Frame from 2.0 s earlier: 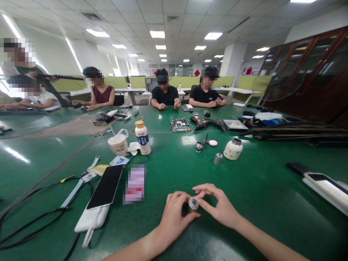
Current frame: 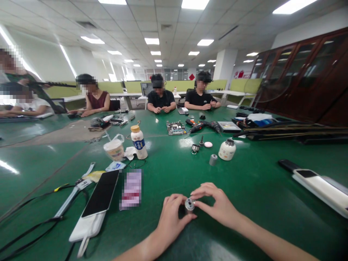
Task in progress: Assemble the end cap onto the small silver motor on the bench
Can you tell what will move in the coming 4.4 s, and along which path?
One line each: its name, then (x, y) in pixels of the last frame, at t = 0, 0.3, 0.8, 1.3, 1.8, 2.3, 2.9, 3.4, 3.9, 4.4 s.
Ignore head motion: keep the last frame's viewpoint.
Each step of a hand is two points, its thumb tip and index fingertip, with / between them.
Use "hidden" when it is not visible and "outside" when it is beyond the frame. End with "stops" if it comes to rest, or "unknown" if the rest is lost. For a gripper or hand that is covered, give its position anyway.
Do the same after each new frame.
right hand: (194, 203)/(191, 198) (190, 203)/(187, 200) (191, 204)/(187, 198) (189, 201)/(188, 201) (218, 205)/(218, 202) (231, 199)/(236, 216) (217, 208)/(216, 208) (189, 203)/(188, 204) (191, 203)/(185, 201) (187, 202)/(186, 201)

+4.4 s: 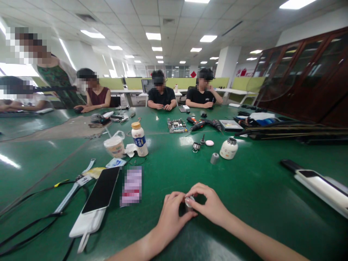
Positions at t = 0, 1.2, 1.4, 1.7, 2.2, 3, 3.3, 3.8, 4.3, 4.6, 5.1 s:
right hand: (188, 200)/(187, 200) (191, 201)/(189, 203) (189, 201)/(190, 199) (188, 201)/(191, 197) (189, 203)/(189, 203) (198, 193)/(201, 195) (217, 201)/(218, 196) (213, 203)/(211, 195) (191, 202)/(187, 198) (189, 201)/(185, 193) (194, 203)/(184, 196)

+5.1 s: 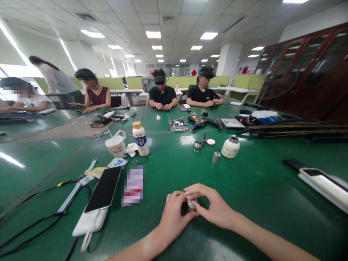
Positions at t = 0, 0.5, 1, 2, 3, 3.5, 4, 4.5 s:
left hand: (195, 213)/(193, 199) (198, 216)/(192, 202) (197, 214)/(191, 202) (197, 215)/(193, 203) (191, 210)/(193, 201) (185, 210)/(191, 190) (195, 204)/(197, 195) (186, 204)/(181, 183)
right hand: (195, 203)/(186, 196) (210, 200)/(206, 192) (213, 203)/(211, 197) (192, 201)/(194, 204) (190, 209)/(186, 200) (192, 208)/(190, 190) (190, 210)/(186, 196) (191, 209)/(187, 200)

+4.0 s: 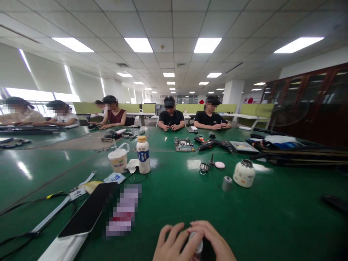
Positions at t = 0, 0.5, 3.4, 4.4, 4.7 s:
plastic drink cup with straw: (118, 160) (118, 160) hidden (163, 161) (163, 161)
black smartphone: (90, 209) (90, 209) (90, 209) (90, 209) (101, 211)
left hand: (198, 249)/(200, 234) (185, 248)/(180, 212) unknown
right hand: outside/(186, 235) (193, 259)/(188, 241) stops

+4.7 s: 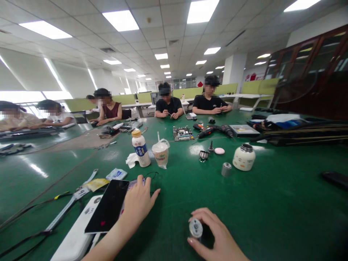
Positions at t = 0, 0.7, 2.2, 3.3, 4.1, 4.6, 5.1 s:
black smartphone: (108, 206) (108, 204) (82, 217) (87, 215) stops
white power bank: (78, 229) (78, 229) (86, 239) (102, 218) stops
left hand: (157, 188)/(151, 182) (150, 176)/(148, 179) (89, 199)/(83, 215) (194, 226)/(198, 226) (186, 215)/(188, 211) (197, 220)/(199, 218) (198, 223)/(203, 221)

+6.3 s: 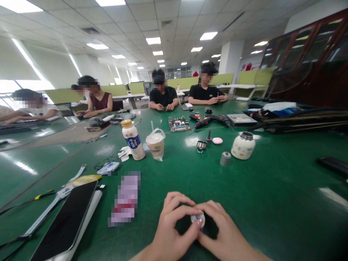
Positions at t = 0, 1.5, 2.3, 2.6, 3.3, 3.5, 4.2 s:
left hand: (197, 218)/(203, 214) (196, 217)/(202, 212) (199, 229)/(198, 215) (202, 231)/(200, 215) stops
right hand: (197, 227)/(192, 218) (197, 229)/(192, 217) (207, 217)/(206, 210) (203, 215)/(207, 222) (211, 185)/(217, 189) (211, 190)/(214, 191) (199, 212)/(204, 219)

